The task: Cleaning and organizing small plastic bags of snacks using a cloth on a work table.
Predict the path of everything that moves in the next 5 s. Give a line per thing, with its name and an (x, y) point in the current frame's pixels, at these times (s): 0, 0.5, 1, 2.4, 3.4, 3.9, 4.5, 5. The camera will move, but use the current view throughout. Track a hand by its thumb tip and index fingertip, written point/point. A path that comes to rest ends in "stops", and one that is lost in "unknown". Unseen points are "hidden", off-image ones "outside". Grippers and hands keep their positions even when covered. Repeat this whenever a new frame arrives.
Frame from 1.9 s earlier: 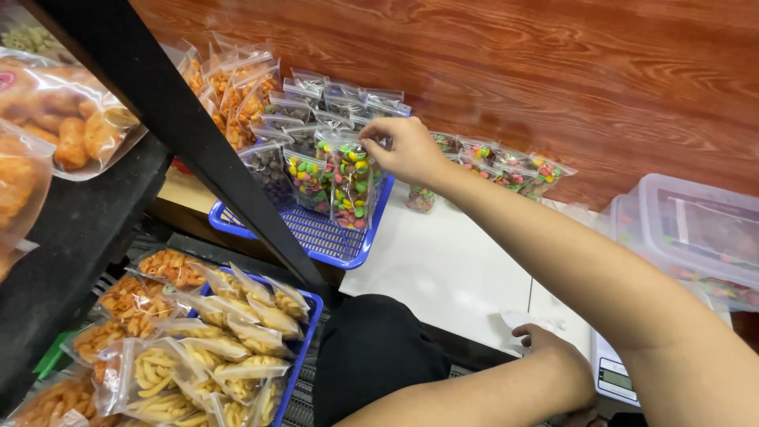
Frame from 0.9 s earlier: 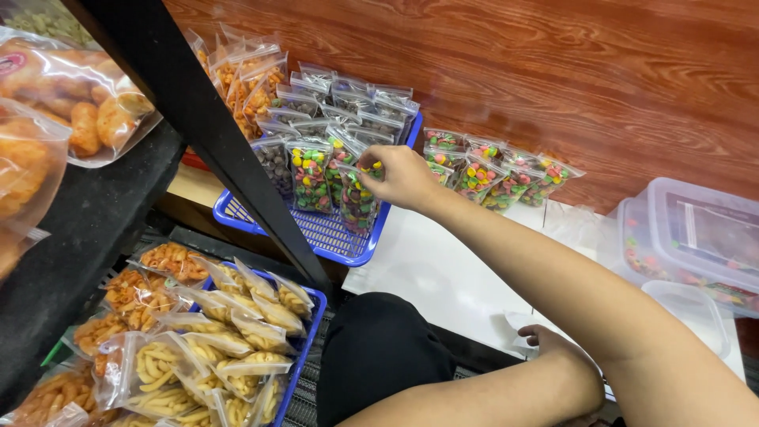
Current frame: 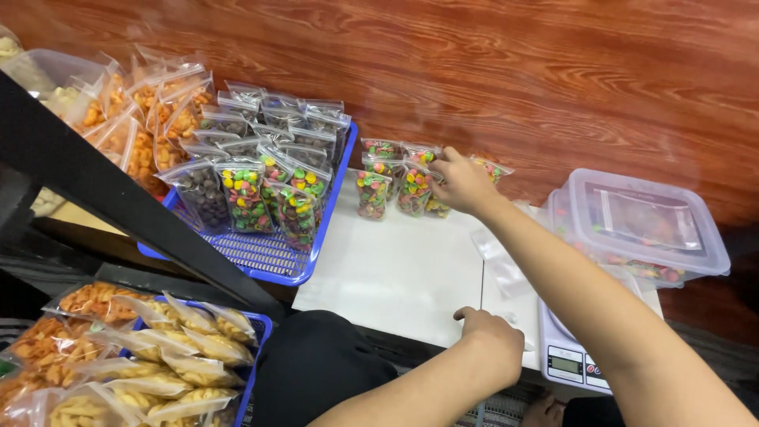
small zip bag of colorful candies: (414, 189) (414, 191) (469, 249) (520, 261) (535, 226) (516, 196) (510, 197) (518, 202)
white wiping cloth: (517, 325) (517, 325) (517, 325) (559, 221) (545, 243) (506, 282) stops
empty clear plastic bags: (498, 261) (498, 261) (498, 261) (498, 261) (498, 261) (498, 261) (515, 262) (517, 256)
left hand: (500, 370)/(507, 344) (495, 360)/(495, 345) (486, 212)/(477, 205) (495, 187)/(503, 219) (507, 168)/(492, 163) (502, 192)/(483, 177) (504, 204)/(487, 187) (507, 212)/(491, 195)
right hand: (429, 180)/(431, 172) (394, 174)/(399, 180) (515, 196)/(503, 212) (527, 236)/(509, 202) (526, 246)/(506, 231) (491, 278)/(475, 254) (511, 248)/(508, 242) (499, 257)/(503, 233)

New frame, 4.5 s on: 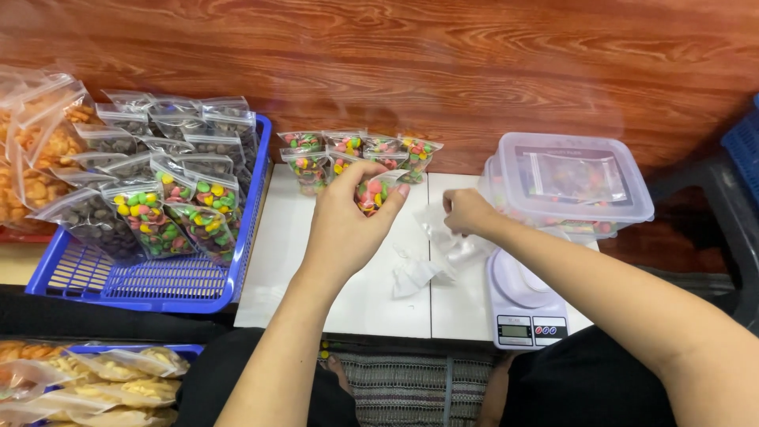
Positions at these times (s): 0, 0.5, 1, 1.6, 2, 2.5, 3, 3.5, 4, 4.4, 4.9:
small zip bag of colorful candies: (374, 199) (382, 203) (376, 208) (378, 210) (365, 226) (394, 250) (401, 250) (395, 247) (398, 240) (394, 240) (399, 227)
white wiping cloth: (415, 275) (415, 275) (415, 275) (415, 275) (415, 275) (414, 201) (414, 179) (413, 180) (418, 177) (419, 179) (427, 174)
empty clear plastic bags: (453, 237) (454, 231) (449, 232) (455, 216) (468, 218) stops
left hand: (404, 193)/(388, 176) (411, 200)/(395, 183) (405, 208)/(390, 189) (406, 212)/(393, 193) (376, 188)/(372, 181) (389, 170)/(413, 180) (387, 163)/(412, 183) (384, 173)/(413, 202) (370, 159)/(401, 176) (381, 163)/(407, 183) (419, 177)/(378, 161)
right hand: (451, 222)/(448, 216) (441, 233)/(444, 207) (480, 278)/(431, 230) (445, 249)/(444, 208) (418, 275)/(411, 249) (416, 216)/(407, 195) (410, 197)/(394, 183) (414, 205)/(399, 195) (429, 192)/(411, 184) (422, 201)/(408, 193) (431, 193)/(422, 191)

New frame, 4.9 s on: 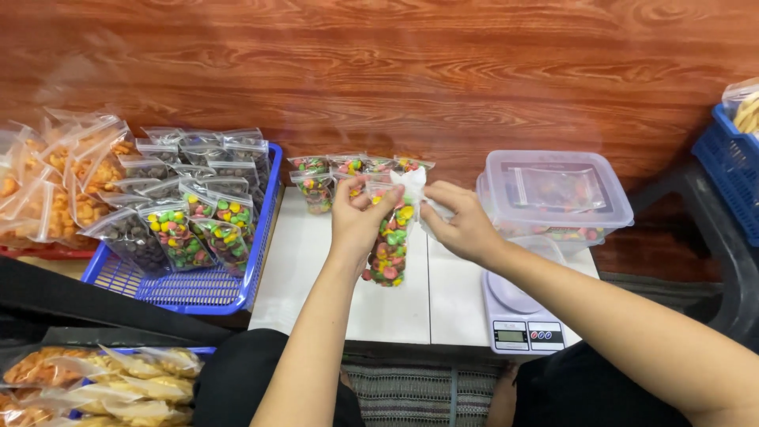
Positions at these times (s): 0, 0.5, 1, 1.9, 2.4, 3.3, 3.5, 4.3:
small zip bag of colorful candies: (390, 235) (393, 236) (392, 251) (405, 229) (397, 242) (420, 189) (416, 192) (413, 192)
white wiping cloth: (410, 186) (416, 182) (400, 186) (423, 270) stops
left hand: (405, 190)/(372, 179) (385, 189)/(400, 201) (378, 188)/(404, 201) (404, 194)/(407, 203) (383, 183)/(388, 216) (341, 213)/(346, 190) (383, 245)/(373, 193) (388, 292)/(376, 247)
right hand: (418, 204)/(410, 203) (416, 195)/(413, 189) (400, 213)/(389, 202) (440, 181)/(424, 201) (412, 213)/(413, 210) (440, 174)/(439, 171) (433, 175)/(434, 175) (426, 180)/(429, 169)

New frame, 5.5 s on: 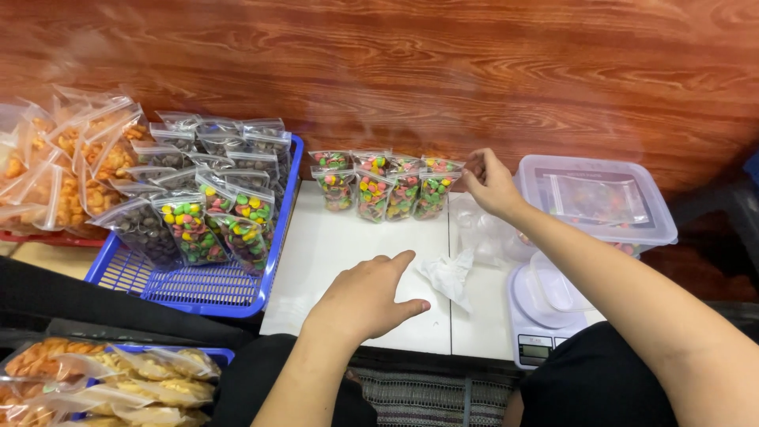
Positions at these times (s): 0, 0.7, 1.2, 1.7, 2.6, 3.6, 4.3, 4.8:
small zip bag of colorful candies: (243, 242) (243, 242) (244, 245) (404, 249) (399, 243) (405, 272) (404, 254) (398, 266)
white wiping cloth: (447, 276) (447, 276) (447, 276) (447, 276) (447, 276) (406, 218) (432, 199) (417, 225)
left hand: (421, 306)/(405, 257) (450, 258)/(438, 243) (312, 190)/(283, 156) (396, 187)/(404, 187) (393, 201)/(376, 188) (390, 218)/(409, 234) (376, 214)/(395, 219) (388, 188)/(409, 192)
right hand: (467, 172)/(470, 159) (273, 241)/(263, 218) (297, 191)/(288, 187) (436, 193)/(433, 203) (455, 291)/(437, 266) (416, 232)/(402, 222) (445, 207)/(435, 197) (416, 230)/(405, 213)

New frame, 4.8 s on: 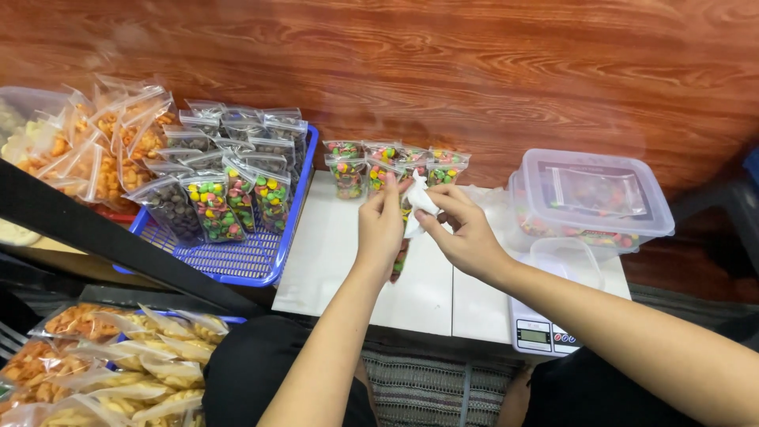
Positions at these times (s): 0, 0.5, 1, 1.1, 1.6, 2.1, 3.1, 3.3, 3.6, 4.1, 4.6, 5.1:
small zip bag of colorful candies: (401, 243) (391, 253) (380, 232) (379, 225) (303, 165) (248, 224) (256, 222) stops
small zip bag of colorful candies: (444, 178) (444, 178) (444, 178) (444, 178) (444, 178) (444, 178) (444, 178) (444, 178) (444, 178) (445, 187) (411, 188) (381, 189)
white wiping cloth: (419, 202) (401, 202) (382, 267) (382, 267) (382, 267) (382, 267) (382, 267) (382, 267) (382, 267) (382, 267) (382, 267) (404, 259)
left hand: (394, 172)/(414, 178) (383, 182)/(411, 219) (368, 184)/(378, 203) (379, 178)/(386, 198) (451, 233)/(432, 216) (428, 234)/(414, 223) (414, 217)/(403, 202) (365, 189)/(357, 183) (390, 191)/(381, 186) (402, 202)/(394, 187) (411, 193)/(382, 165) (367, 181)/(358, 171)
right hand: (420, 213)/(410, 197) (408, 219)/(392, 203) (410, 212)/(399, 207) (425, 181)/(400, 188) (342, 139)/(344, 134) (256, 203)/(259, 203) (333, 164)/(336, 167) (439, 163)/(434, 150) (458, 179)/(454, 164) (462, 177)/(462, 172) (448, 168)/(436, 179) (416, 262)/(404, 256)

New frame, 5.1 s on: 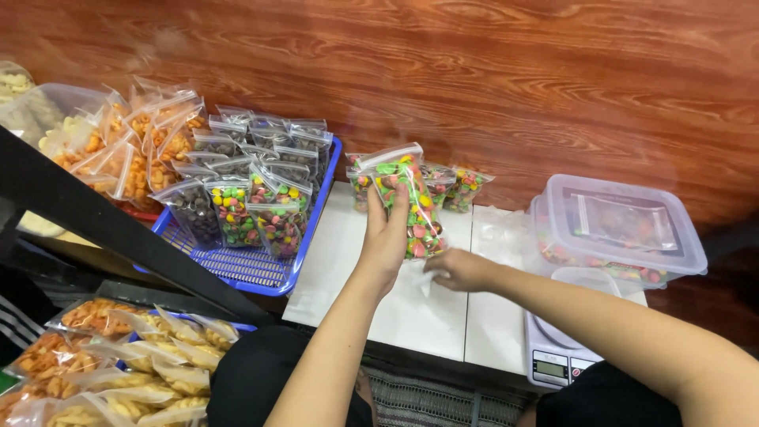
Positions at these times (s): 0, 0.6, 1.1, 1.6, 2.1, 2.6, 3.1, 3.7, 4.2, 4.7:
small zip bag of colorful candies: (407, 204) (406, 227) (408, 233) (400, 203) (417, 246) (423, 255) (427, 252) (430, 257) (426, 254) (410, 242)
white wiping cloth: (425, 276) (422, 222) (429, 210) (407, 239) (439, 200) (452, 205) (477, 209) (473, 233) (469, 230) (465, 254)
left hand: (395, 196)/(384, 184) (363, 181)/(426, 197) (391, 161)/(412, 183) (381, 180)/(385, 169) (434, 208)/(427, 181) (439, 208)/(440, 196) (426, 210)/(436, 218) (432, 209)/(432, 223) (417, 200)/(418, 219) (372, 188)/(362, 199)
right hand: (433, 280)/(421, 273) (427, 256)/(404, 220) (431, 243)/(412, 217) (422, 251)/(400, 238) (444, 216)/(425, 198) (449, 222)/(435, 205) (449, 211)/(461, 155) (440, 218)/(435, 221) (439, 223)/(440, 229) (425, 237)/(426, 237)

